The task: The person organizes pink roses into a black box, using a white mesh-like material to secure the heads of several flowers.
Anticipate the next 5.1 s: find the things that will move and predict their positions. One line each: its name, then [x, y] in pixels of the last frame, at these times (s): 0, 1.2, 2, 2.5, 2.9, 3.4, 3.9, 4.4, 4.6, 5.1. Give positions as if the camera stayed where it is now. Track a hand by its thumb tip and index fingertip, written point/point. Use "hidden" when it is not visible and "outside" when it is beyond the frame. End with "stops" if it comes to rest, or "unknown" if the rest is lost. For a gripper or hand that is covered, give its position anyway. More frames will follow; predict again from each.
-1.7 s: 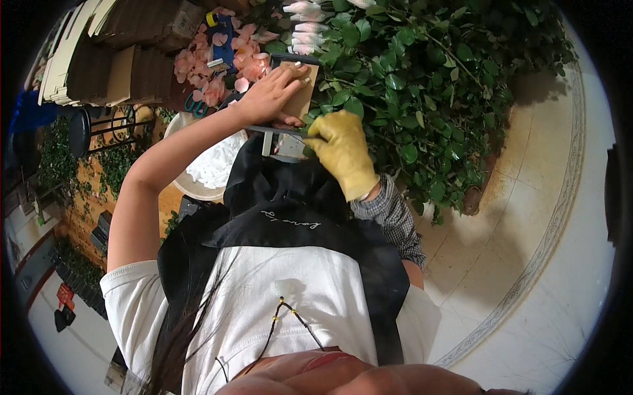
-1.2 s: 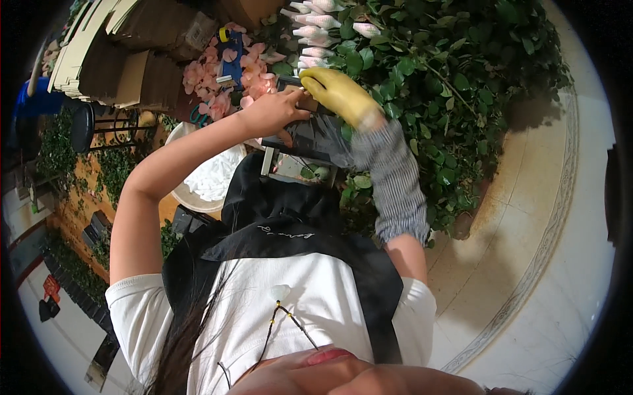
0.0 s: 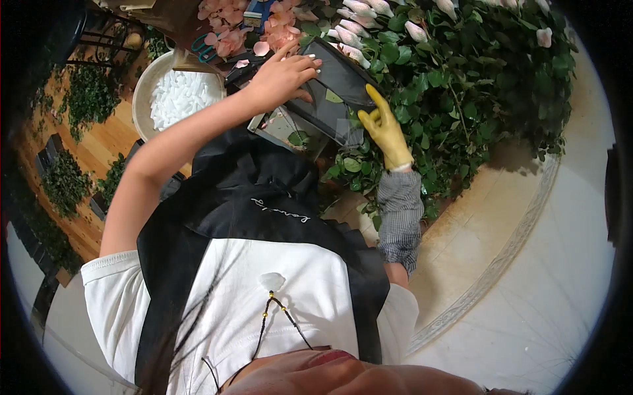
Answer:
rose bouquet in black wrapping: [336, 97] [317, 84] [313, 88] [313, 83] [313, 82] [342, 86] [334, 100] [332, 101] [336, 108] [336, 99]
black stapler: [242, 75] [271, 67] [264, 62] [260, 60] [277, 53] [279, 52] [353, 144] [352, 137] [348, 135] [394, 176]
left hand: [304, 97]/[317, 74] [243, 86]/[255, 49] [234, 105]/[255, 85] [256, 76]/[262, 74] [280, 50]/[278, 63] [275, 94]/[275, 45] [322, 106]/[340, 91] [324, 101]/[335, 94] [358, 99]/[353, 90] [373, 118]/[373, 109]
right hand: [359, 111]/[367, 89] [324, 100]/[321, 78] [332, 96]/[328, 77] [329, 96]/[326, 80] [326, 93]/[323, 78] [309, 120]/[317, 95] [349, 162]/[362, 160] [339, 154]/[341, 146] [336, 151]/[353, 147] [380, 182]/[385, 170]

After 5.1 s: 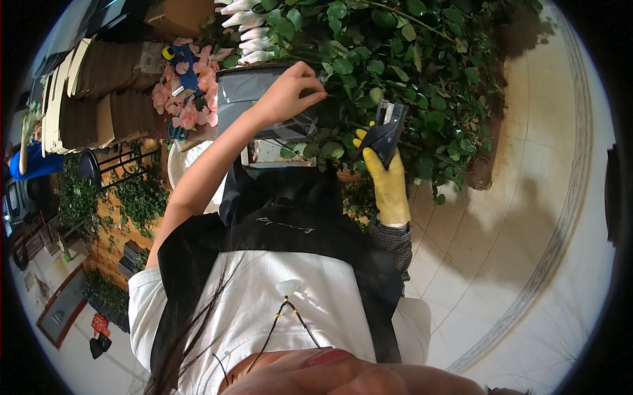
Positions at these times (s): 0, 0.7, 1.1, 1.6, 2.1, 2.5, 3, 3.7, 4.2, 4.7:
rose bouquet in black wrapping: [277, 102] [257, 98] [257, 98] [257, 98] [257, 98] [257, 98] [257, 98] [277, 102] [264, 101] [272, 97]
black stapler: [386, 131] [285, 136] [217, 117] [209, 122] stops
left hand: [321, 92]/[318, 83] [226, 145]/[232, 125] [218, 134]/[209, 111] [205, 136]/[198, 124] [186, 138]/[185, 132] [179, 108]/[187, 107] [205, 87]/[211, 98] [304, 133]/[314, 121] [314, 107]/[316, 101] [223, 120]/[217, 117]
right hand: [366, 149]/[371, 131] [274, 165]/[282, 143] [174, 84]/[184, 68] [196, 106]/[203, 107] [278, 138]/[303, 141] [169, 76]/[176, 86] [186, 141]/[190, 149] [338, 143]/[324, 142] [310, 133]/[307, 139] [329, 139]/[322, 139]

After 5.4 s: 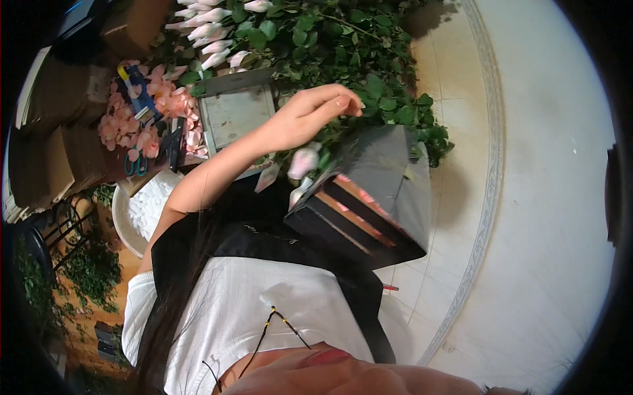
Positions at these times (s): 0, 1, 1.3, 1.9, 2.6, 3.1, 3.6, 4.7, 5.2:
rose bouquet in black wrapping: [368, 193] [387, 194] [377, 194] [409, 128] [390, 116] [454, 203] [382, 130] [263, 272] [285, 286]
small bunch of netted pink roses: [297, 170] [330, 160] [347, 119] [372, 43] [370, 36] [267, 35] hidden hidden hidden
left hand: [347, 107]/[351, 102] [305, 143]/[321, 159] [345, 77]/[347, 96] [382, 12]/[393, 19] [380, 38]/[367, 44] [270, 41]/[263, 33] [338, 190]/[324, 114] [278, 283]/[282, 264] [292, 264]/[297, 256]
right hand: [352, 131]/[346, 130] [345, 127]/[342, 123] [331, 127]/[330, 123] [376, 137]/[377, 134] [372, 133]/[376, 130] [430, 174]/[434, 166] [386, 111]/[382, 89] [254, 279]/[252, 277] [263, 287]/[261, 285]

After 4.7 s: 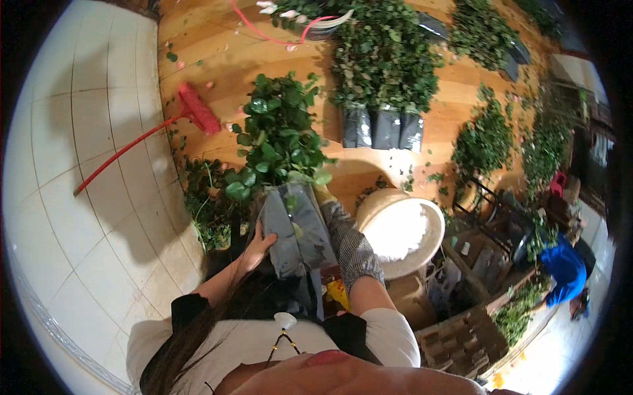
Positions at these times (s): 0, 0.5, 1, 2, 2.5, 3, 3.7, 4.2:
rose bouquet in black wrapping: [295, 222] [240, 123] [240, 123] hidden hidden hidden hidden hidden
black corrugated wrapping sheet: hidden hidden hidden hidden hidden [447, 387] outside outside
left hand: [277, 233]/[262, 220] [233, 165]/[224, 165] [280, 177]/[279, 171] [355, 363]/[353, 359] outside [469, 381]/[468, 385] outside outside
right hand: [300, 179]/[301, 171] [277, 124]/[278, 118] [344, 277]/[344, 272] [293, 380]/[295, 373] [276, 384]/[274, 374] outside outside outside

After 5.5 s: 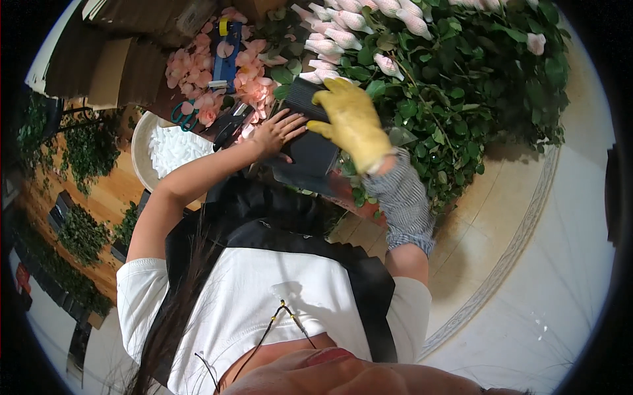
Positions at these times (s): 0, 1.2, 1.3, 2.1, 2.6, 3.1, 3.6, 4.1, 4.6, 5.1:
black corrugated wrapping sheet: [312, 143] [297, 143] [297, 142] [296, 162] [296, 147] [308, 147] stops
brown cardboard divider: hidden [111, 64] [112, 61] [283, 131] [278, 125] [315, 144] stops
pink rose with mesh sleeve: [388, 65] [388, 65] [388, 65] [388, 65] [388, 65] [370, 120] [377, 196] [367, 194] [289, 150] [285, 152]
left hand: [292, 153]/[305, 126] [119, 67]/[98, 63] [121, 70]/[102, 63] [278, 123]/[265, 122] [283, 138]/[283, 127] [375, 134]/[379, 102] [367, 197]/[389, 188] [335, 188]/[358, 192] [278, 150]/[283, 145] [278, 154]/[281, 142]
right hand: [312, 117]/[320, 100] [305, 158]/[307, 117] [307, 158]/[308, 117] [301, 141]/[297, 118] [424, 119]/[438, 107] [413, 157]/[429, 144] [440, 203]/[441, 191] [424, 197]/[431, 190] [383, 169]/[398, 158] [450, 179]/[458, 165]

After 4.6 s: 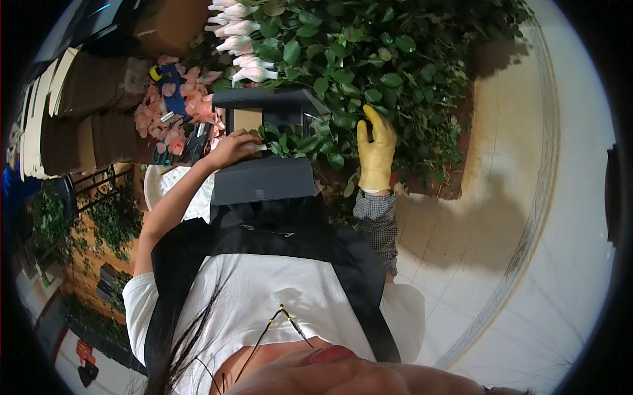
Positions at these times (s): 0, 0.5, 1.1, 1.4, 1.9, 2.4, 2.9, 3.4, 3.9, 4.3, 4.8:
pink rose with mesh sleeve: [259, 147] [259, 151] [252, 154] [254, 153] [254, 154] [256, 152] [247, 154] [251, 153] [254, 153] [253, 152] [247, 155]
pink rose with mesh sleeve: hidden [390, 15] [264, 135] [256, 140] [253, 141] [255, 138] [253, 139] [252, 138] [255, 139] [254, 138] [247, 139]
pink rose with mesh sleeve: hidden hidden hidden hidden [302, 34] [257, 125] [253, 126] [252, 127] [257, 127] [254, 126] [247, 129]
pink rose with mesh sleeve: hidden hidden hidden hidden hidden hidden hidden hidden [324, 14] [249, 113] [244, 117]
left hand: [251, 152]/[254, 145] [254, 156]/[254, 144] [253, 153]/[256, 135] [249, 146]/[254, 137] [250, 146]/[254, 134] [252, 143]/[253, 129] [248, 143]/[249, 132] [249, 141]/[251, 122] [253, 143]/[254, 122] [253, 145]/[253, 123] [249, 143]/[249, 123]
right hand: [354, 126]/[362, 107] [420, 99]/[419, 78] [338, 154]/[339, 146] [357, 99]/[362, 80] [436, 94]/[440, 79] [335, 133]/[337, 125] [272, 125]/[274, 121] [347, 109]/[350, 92] [415, 111]/[412, 81] [330, 131]/[326, 122] [349, 96]/[353, 83]

